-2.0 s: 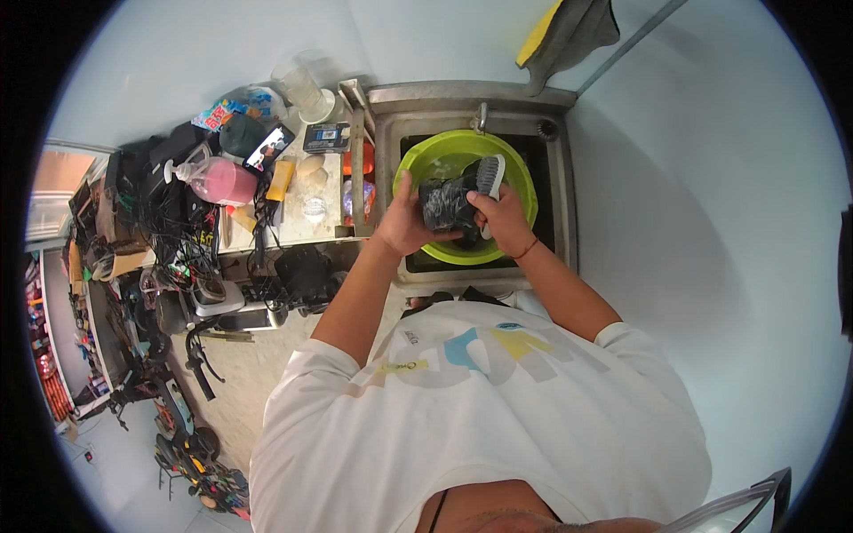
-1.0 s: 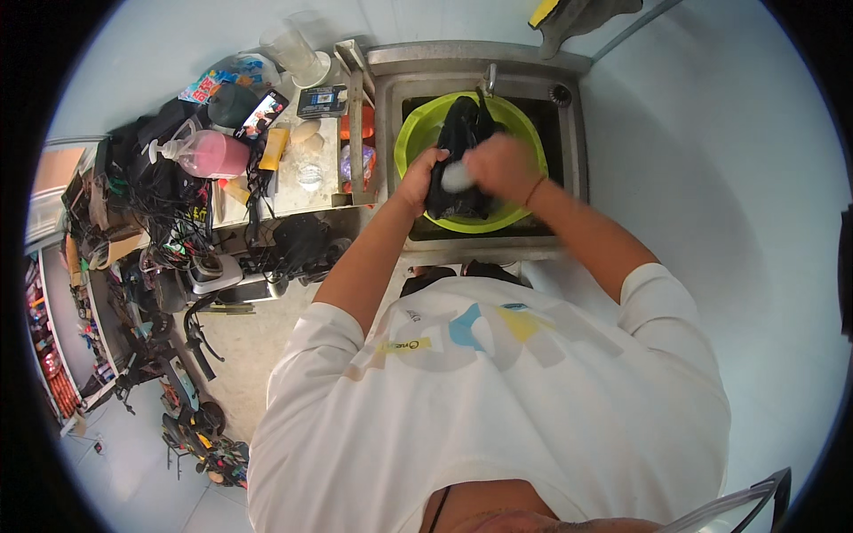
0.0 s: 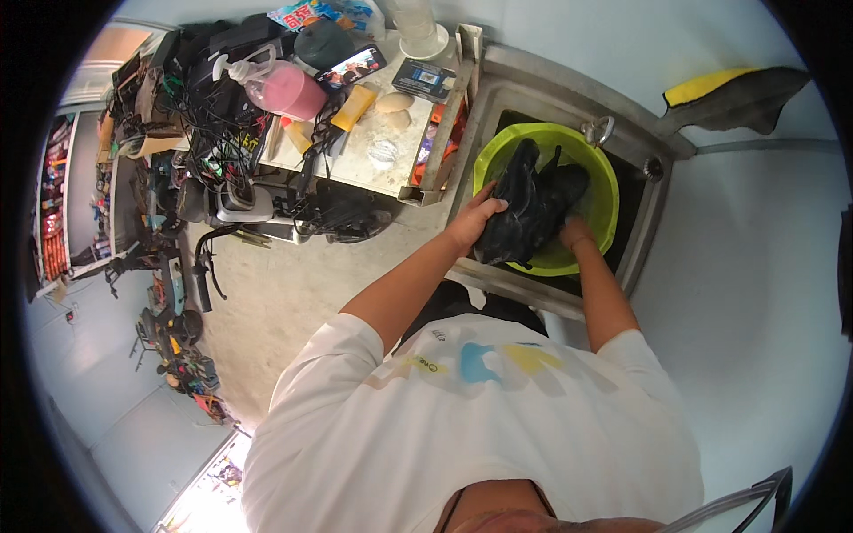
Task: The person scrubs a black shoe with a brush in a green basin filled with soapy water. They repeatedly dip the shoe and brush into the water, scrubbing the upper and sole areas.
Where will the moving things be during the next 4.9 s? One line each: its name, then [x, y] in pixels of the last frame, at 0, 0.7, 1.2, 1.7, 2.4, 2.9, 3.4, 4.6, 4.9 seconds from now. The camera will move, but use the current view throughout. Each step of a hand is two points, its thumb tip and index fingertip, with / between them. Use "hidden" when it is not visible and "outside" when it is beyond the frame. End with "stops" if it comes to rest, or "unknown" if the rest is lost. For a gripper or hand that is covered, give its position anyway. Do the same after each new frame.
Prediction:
black shoe: [514, 207] [526, 217] [520, 238] [522, 236] [521, 203] [536, 200] [546, 210] [527, 181] [529, 175]
white and grey scrub brush: [595, 205] [592, 191] [406, 144] [403, 136] [547, 154] [548, 206] [574, 197] [535, 216] [539, 219]
left hand: [503, 203]/[499, 187] [519, 206]/[509, 194] [525, 216]/[516, 201] [522, 209]/[514, 195] [502, 189]/[519, 194] [522, 189]/[528, 195] [531, 194]/[538, 203] [514, 178]/[522, 176] [519, 171]/[515, 152]
right hand: [564, 229]/[571, 217] [595, 208]/[592, 184] [421, 152]/[402, 138] [413, 147]/[394, 133] [553, 164]/[544, 147] [552, 202]/[558, 216] [575, 191]/[571, 205] [557, 207]/[552, 225] [560, 218]/[552, 231]

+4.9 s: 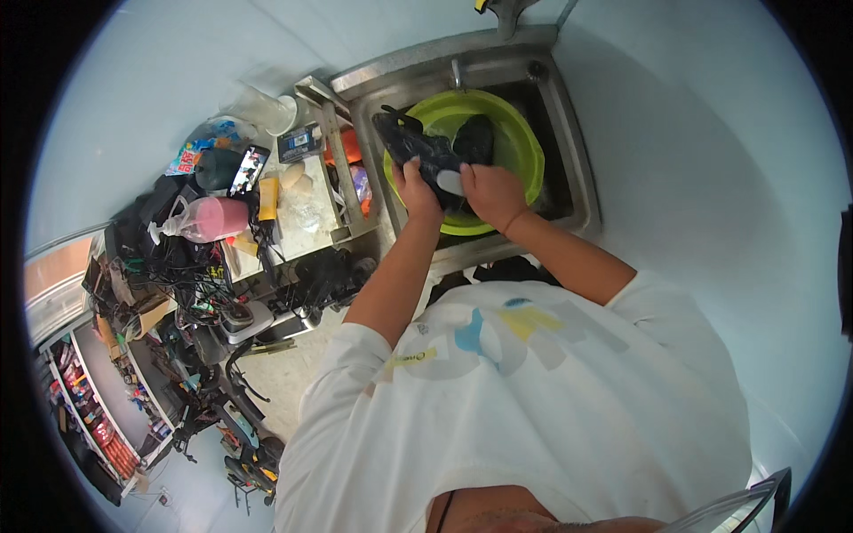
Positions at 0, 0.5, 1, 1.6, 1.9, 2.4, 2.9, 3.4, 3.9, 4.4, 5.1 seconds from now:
black shoe: [426, 155] [436, 155] [437, 152] [435, 145] [448, 152] [471, 175] [465, 192] [460, 196] [463, 202] [450, 200] [458, 177]
white and grey scrub brush: [454, 183] [488, 172] [490, 170] [502, 164] [467, 157] [468, 122] [466, 131] [464, 129] [470, 134] [480, 133] [475, 111]
left hand: [413, 158]/[406, 146] [417, 158]/[429, 146] [421, 160]/[429, 145] [406, 145]/[431, 130] [433, 165]/[451, 155] [451, 179]/[474, 176] [439, 196]/[463, 193] [438, 200]/[461, 199] [438, 205]/[462, 204] [417, 210]/[448, 202] [419, 186]/[431, 184]
right hand: [468, 170]/[474, 185] [493, 157]/[494, 176] [493, 156]/[495, 173] [509, 154]/[506, 172] [477, 139]/[485, 156] [471, 123]/[477, 141] [464, 130]/[471, 147] [463, 129]/[470, 146] [466, 136]/[472, 151] [477, 120]/[479, 137] [459, 136]/[456, 131]

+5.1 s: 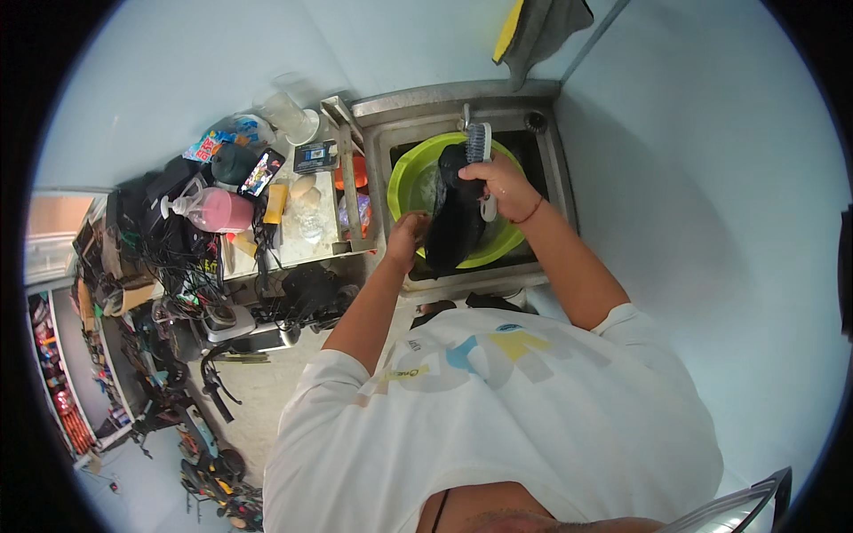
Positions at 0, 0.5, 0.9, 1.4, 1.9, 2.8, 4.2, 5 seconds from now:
black shoe: [457, 209] [468, 175] [444, 171] [452, 176] [448, 170] [468, 156] [451, 144] [461, 147]
white and grey scrub brush: [480, 152] [458, 195] [484, 165] [449, 183] [438, 198] [436, 187] [457, 158] [459, 160]
left hand: [417, 216]/[428, 217] [430, 179]/[462, 177] [420, 194]/[443, 168] [420, 176]/[450, 170] [421, 172]/[447, 163] [431, 165]/[457, 163] [418, 160]/[446, 151] [428, 164]/[453, 158]
right hand: [463, 172]/[461, 168] [454, 214]/[456, 191] [486, 181]/[480, 163] [453, 194]/[458, 178] [446, 209]/[447, 183] [445, 191]/[446, 172] [458, 184]/[459, 158] [463, 179]/[461, 153]

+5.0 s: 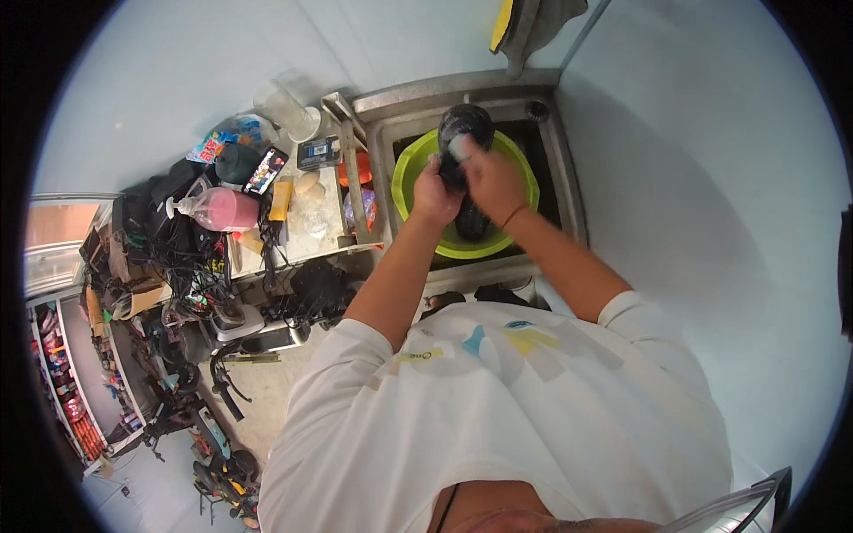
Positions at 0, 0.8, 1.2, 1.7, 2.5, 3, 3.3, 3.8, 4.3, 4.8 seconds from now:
black shoe: [462, 137] [463, 145] [454, 133] [452, 136] [447, 144] [475, 145] [472, 152] stops
white and grey scrub brush: [461, 149] [453, 172] [456, 165] [459, 176] [474, 188] [510, 118] [512, 129] [517, 120] stops
left hand: [431, 155]/[455, 149] [431, 157]/[458, 153] [428, 152]/[454, 145] [428, 150]/[456, 144] [437, 150]/[460, 148] [475, 162]/[481, 163] [469, 170]/[473, 166] [439, 193]/[452, 177] [450, 204]/[460, 194] [482, 185]/[496, 159]
right hand: [466, 168]/[463, 143] [455, 185]/[451, 159] [463, 187]/[460, 157] [469, 188]/[468, 159] [482, 193]/[481, 164] [488, 130]/[499, 116] [486, 138]/[495, 126] [487, 128]/[511, 127] [492, 127]/[510, 130] [491, 127]/[501, 133]

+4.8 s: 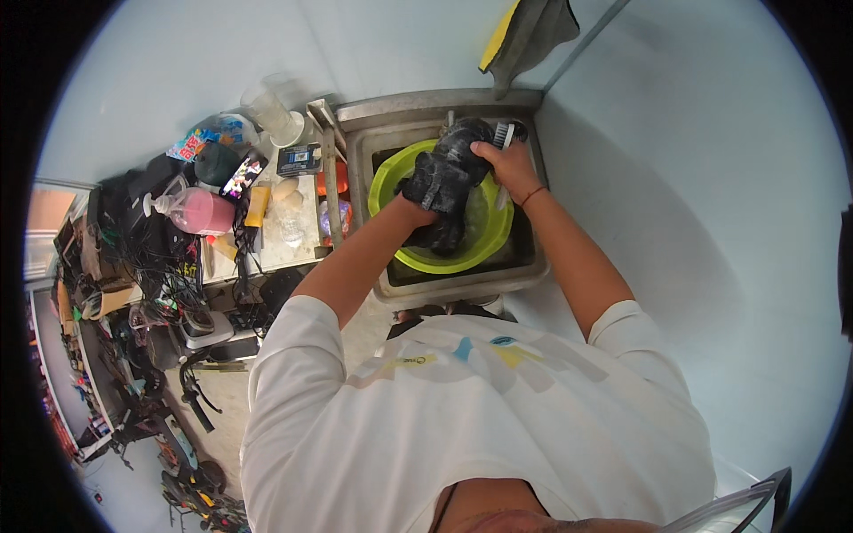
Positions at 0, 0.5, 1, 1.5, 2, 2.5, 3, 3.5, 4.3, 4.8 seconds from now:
black shoe: [449, 171] [438, 181] [436, 200] [412, 213] [409, 222] [417, 224] [428, 227] hidden hidden hidden
white and grey scrub brush: [504, 140] [505, 145] [492, 151] [466, 150] [441, 176] [460, 162] [461, 176] [459, 177] [419, 204] [410, 220]
left hand: [459, 201]/[474, 176] [462, 193]/[467, 178] [461, 190]/[463, 178] [425, 202]/[425, 193] [421, 206]/[418, 200] [438, 214]/[437, 209] [463, 226]/[467, 214] unknown
right hand: [472, 144]/[480, 150] [487, 135]/[485, 153] [472, 144]/[472, 162] [470, 152]/[466, 147] [450, 164]/[459, 173] [463, 168]/[467, 177] [460, 185]/[464, 189] [460, 183]/[465, 188] [442, 197]/[447, 196] [439, 206]/[444, 207]

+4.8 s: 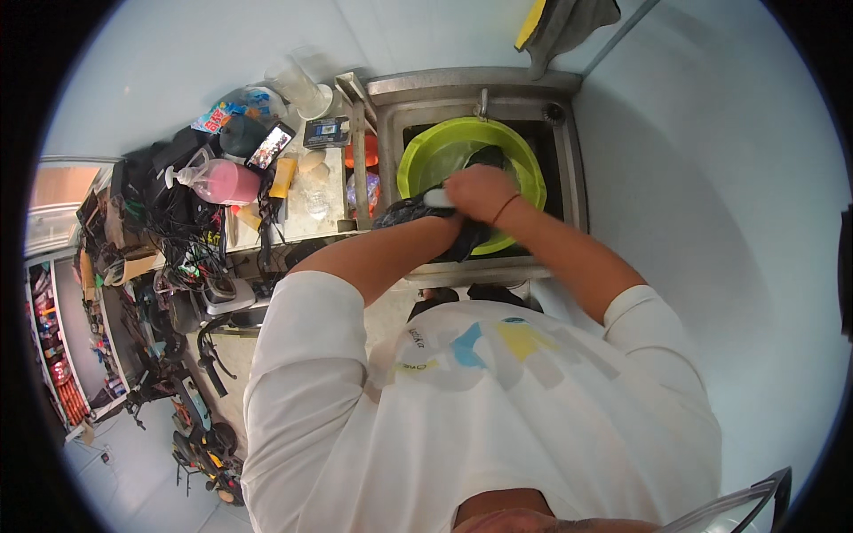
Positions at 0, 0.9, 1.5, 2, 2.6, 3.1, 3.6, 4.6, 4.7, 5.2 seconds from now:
black shoe: hidden hidden [470, 195] [455, 195] [454, 211] [438, 215] [446, 217] stops
white and grey scrub brush: [441, 197] [433, 206] [502, 165] [499, 166] [496, 147] [466, 171] [451, 182] [456, 201] [452, 209] [444, 211]
right hand: [472, 186]/[477, 187] [451, 188]/[458, 191] [510, 158]/[515, 167] [507, 164]/[511, 170] [498, 154]/[504, 164] [479, 163]/[484, 171] [467, 171]/[470, 175] [467, 181]/[474, 182] [462, 187]/[469, 188] [447, 193]/[458, 193]

